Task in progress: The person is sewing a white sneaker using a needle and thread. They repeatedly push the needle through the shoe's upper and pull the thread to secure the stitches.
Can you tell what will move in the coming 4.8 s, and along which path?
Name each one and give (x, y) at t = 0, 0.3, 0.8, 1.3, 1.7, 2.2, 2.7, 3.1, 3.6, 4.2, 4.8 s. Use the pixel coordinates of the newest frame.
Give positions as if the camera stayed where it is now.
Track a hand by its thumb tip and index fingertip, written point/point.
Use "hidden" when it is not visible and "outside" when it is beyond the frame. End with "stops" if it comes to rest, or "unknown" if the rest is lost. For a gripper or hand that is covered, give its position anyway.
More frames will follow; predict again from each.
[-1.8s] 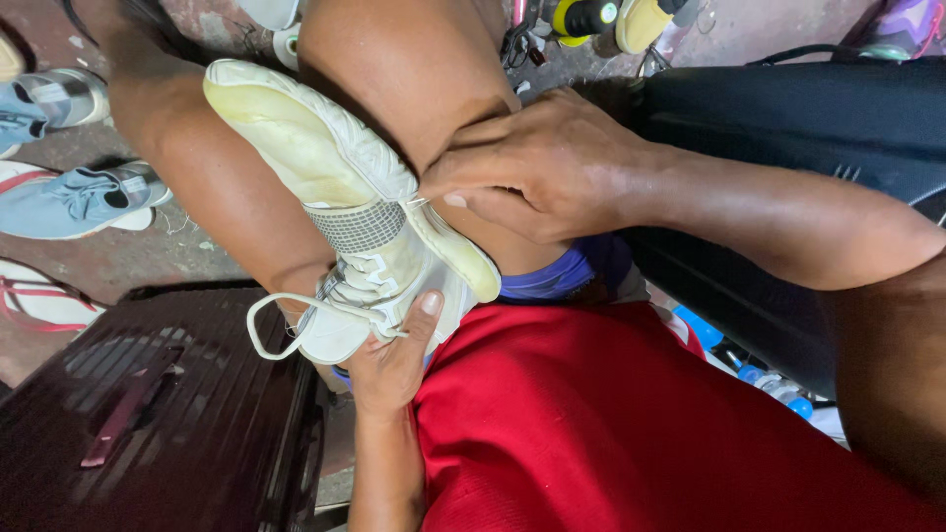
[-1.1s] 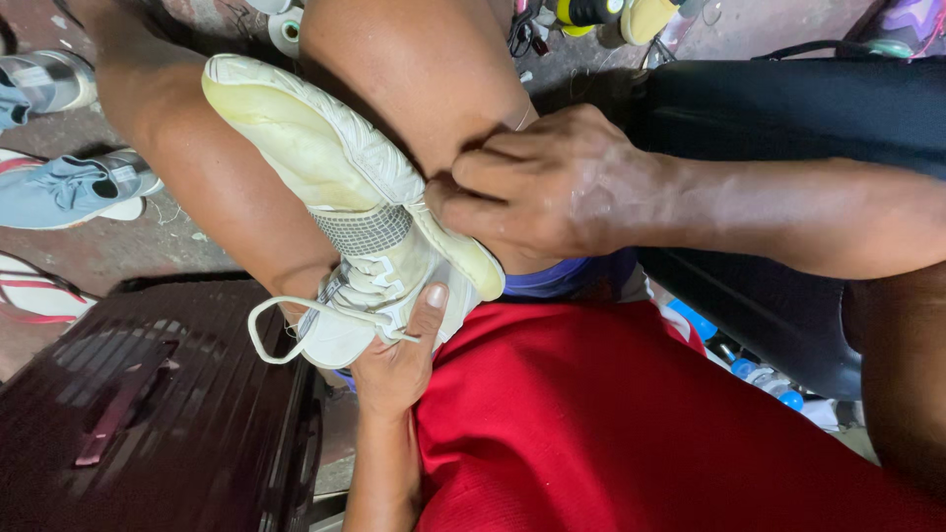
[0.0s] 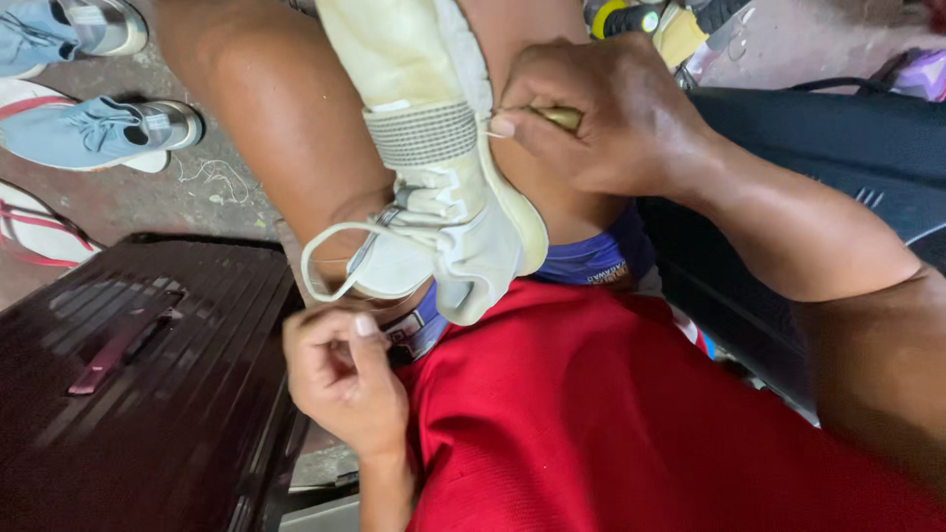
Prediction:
white sneaker: (426, 140) (432, 158) (432, 158) (432, 158) (420, 158) (411, 168) (412, 174) (404, 180) (400, 178) (395, 174) (445, 150)
wooden-handled sewing awl: (544, 118) (579, 96) (575, 102) (537, 120) (551, 122) (489, 137) (490, 144) (485, 144) hidden hidden (518, 144)
white thread: (337, 262) (376, 290) (387, 290) (407, 325) hidden hidden hidden hidden hidden hidden (513, 140)
left hand: (377, 304)/(361, 296) (364, 290)/(347, 279) (397, 282)/(381, 278) (357, 347)/(361, 339) (407, 262)/(421, 269) (418, 254)/(402, 229) (425, 256)/(405, 210) (414, 249)/(401, 209) (404, 238)/(397, 208) (405, 253)/(390, 228) (453, 173)/(366, 133)
right hand: (499, 124)/(516, 111) (519, 106)/(546, 109) (521, 109)/(542, 111) (496, 133)/(508, 122) (518, 145)/(506, 131) (507, 138)/(504, 126) (502, 147)/(506, 133) (498, 149)/(489, 132) (499, 168)/(494, 136) (476, 166)/(527, 128) (536, 160)/(541, 136)

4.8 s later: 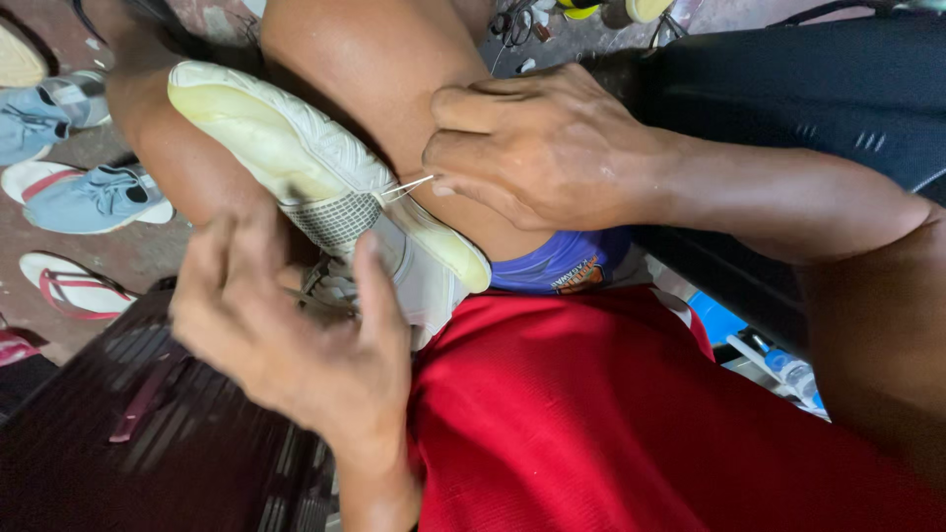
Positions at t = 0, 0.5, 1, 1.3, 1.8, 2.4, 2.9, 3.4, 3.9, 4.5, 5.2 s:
wooden-handled sewing awl: (426, 180) (464, 180) (471, 196) (510, 170) (511, 180) (483, 162) (505, 178) hidden hidden (494, 129) (449, 171)
white thread: (399, 192) (432, 180) (447, 152) (458, 148) (478, 134) (443, 177) (444, 217) (439, 140) (460, 145) (424, 175) (348, 345)
left hand: (351, 231)/(250, 215) (394, 183)/(288, 165) (374, 185)/(267, 168) (345, 227)/(275, 200) (430, 193)/(411, 170) (331, 235)/(314, 231) (414, 244)/(348, 166) (469, 238)/(306, 167) (474, 231)/(305, 157) (298, 359)/(290, 357) (337, 377)/(348, 416)
right hand: (447, 193)/(449, 167) (456, 208)/(453, 187) (488, 197)/(483, 199) (533, 165)/(506, 165) (540, 183)/(515, 176) (468, 207)/(454, 151) (475, 227)/(486, 211) unknown

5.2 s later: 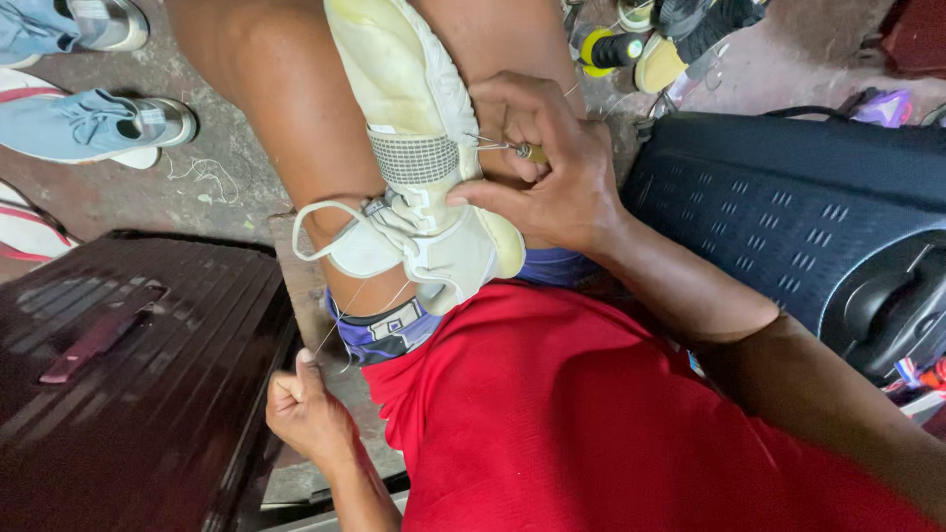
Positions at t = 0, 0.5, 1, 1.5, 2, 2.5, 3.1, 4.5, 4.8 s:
white sneaker: (417, 160) (421, 148) (392, 172) (394, 181) (399, 170) (403, 180) (398, 172) (408, 163) (400, 179)
wooden-handled sewing awl: (522, 149) (519, 143) (511, 161) (576, 147) (471, 116) (438, 79) (572, 81) (532, 169) (521, 175)
white thread: (340, 315) (491, 132) (585, 84) (508, 155) (541, 59) (550, 67) (507, 102) (581, 106) (597, 120)
left hand: (304, 354)/(307, 398) (420, 276)/(401, 254) (407, 248)/(409, 236) (416, 262)/(391, 233) (438, 233)/(418, 214) (426, 237)/(411, 216) (410, 290)/(411, 242) (444, 269)/(441, 238) (462, 287)/(452, 270)
right hand: (458, 200)/(498, 92) (474, 208)/(498, 71) (469, 214)/(493, 80) (531, 161)/(544, 157) (410, 115)/(444, 119) (373, 60)/(411, 73) (554, 32)/(537, 74) (491, 185)/(501, 172) (474, 188)/(493, 183)

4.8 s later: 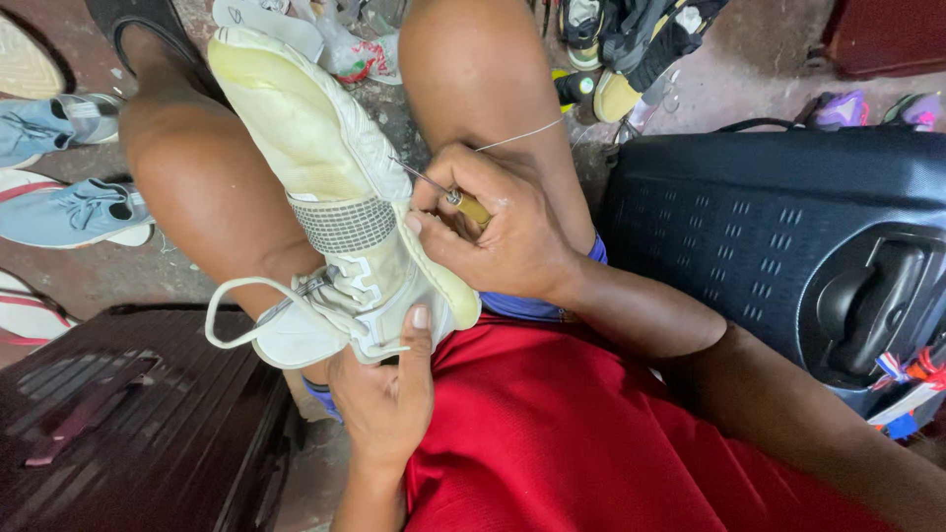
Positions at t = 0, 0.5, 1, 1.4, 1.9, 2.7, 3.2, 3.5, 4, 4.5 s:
wooden-handled sewing awl: (455, 198) (455, 195) (448, 188) (490, 216) (414, 219) (408, 211) (408, 205) (407, 198) (409, 195) (393, 194)
white thread: (517, 136) (531, 140) (530, 133) (467, 139) stops
left hand: (421, 314)/(411, 299) (430, 314)/(421, 296) (393, 326)/(384, 285) (384, 326)/(370, 279) (385, 318)/(381, 279) (388, 312)/(387, 279) (395, 304)/(395, 276) (400, 300)/(402, 280) (389, 303)/(391, 280) (386, 303)/(387, 280)
right hand: (412, 217)/(429, 209) (414, 218)/(434, 208) (461, 202)/(444, 205) (468, 226)/(450, 198) (451, 224)/(416, 204) (452, 219)/(414, 199) (453, 214)/(416, 195) (450, 217)/(417, 190) (435, 196)/(425, 185) (450, 199)/(412, 188)

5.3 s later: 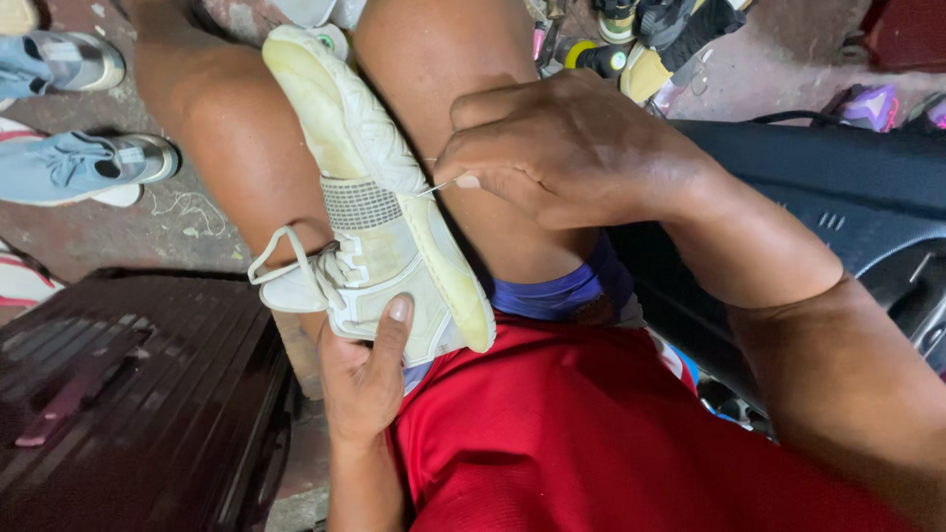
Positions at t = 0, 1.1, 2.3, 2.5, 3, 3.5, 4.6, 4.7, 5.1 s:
white sneaker: (370, 201) (366, 206) (384, 201) (383, 204) (382, 205) (379, 208) (370, 202) (369, 206) (364, 223)
wooden-handled sewing awl: (438, 186) (468, 192) (571, 73) (517, 109) (411, 49) hidden (634, 90) (613, 117) (525, 189)
white thread: (527, 148) (527, 148) (506, 168) (484, 159) (520, 66) hidden (469, 109) (471, 109) (489, 120)
left hand: (402, 302)/(400, 266) (398, 307)/(391, 268) (431, 296)/(425, 279) (452, 290)/(437, 270) (452, 268)/(422, 245) (450, 268)/(420, 244) (434, 297)/(416, 272) (440, 297)/(422, 268) (398, 313)/(374, 264)
right hand: (468, 189)/(453, 178) (438, 235)/(435, 163) (550, 149)/(568, 142) (515, 127)/(517, 157) (362, 46)/(388, 85) outside/(374, 56) (592, 75)/(590, 56) (589, 115)/(572, 93) (493, 190)/(475, 163)

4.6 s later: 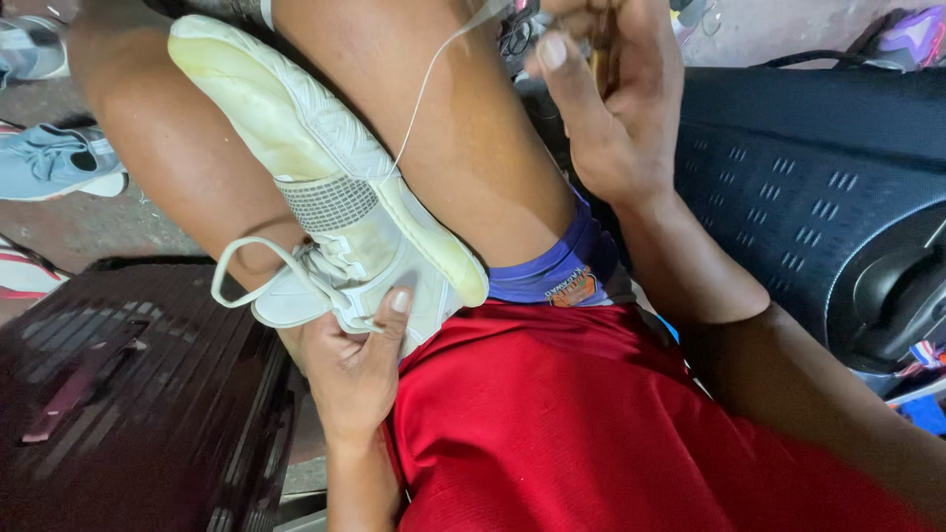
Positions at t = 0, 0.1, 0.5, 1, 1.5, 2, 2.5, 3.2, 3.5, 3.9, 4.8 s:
white sneaker: (333, 197) (332, 201) (328, 218) (327, 214) (344, 206) (346, 209) (347, 209) (346, 210) (350, 207) (354, 209) (359, 214)
wooden-handled sewing awl: (599, 59) (575, 92) (483, 180) (479, 186) (388, 195) (379, 189) (380, 187) (383, 187) hidden hidden hidden
white thread: (421, 92) (421, 92) (444, 102) stops
left hand: (406, 292)/(389, 265) (413, 291)/(395, 261) (371, 310)/(344, 260) (362, 312)/(352, 273) (385, 296)/(386, 260) (398, 291)/(404, 255) (408, 292)/(418, 269) (409, 291)/(418, 264) (418, 286)/(426, 257) (422, 286)/(428, 262) (427, 286)/(421, 262)
right hand: (548, 45)/(549, 21) (547, 93)/(529, 67) (449, 183)/(425, 155) (445, 189)/(418, 169) (433, 204)/(400, 185) (429, 204)/(391, 177) (428, 207)/(389, 175) (440, 207)/(395, 174) (450, 215)/(406, 173) (432, 212)/(415, 184) (427, 192)/(419, 182)

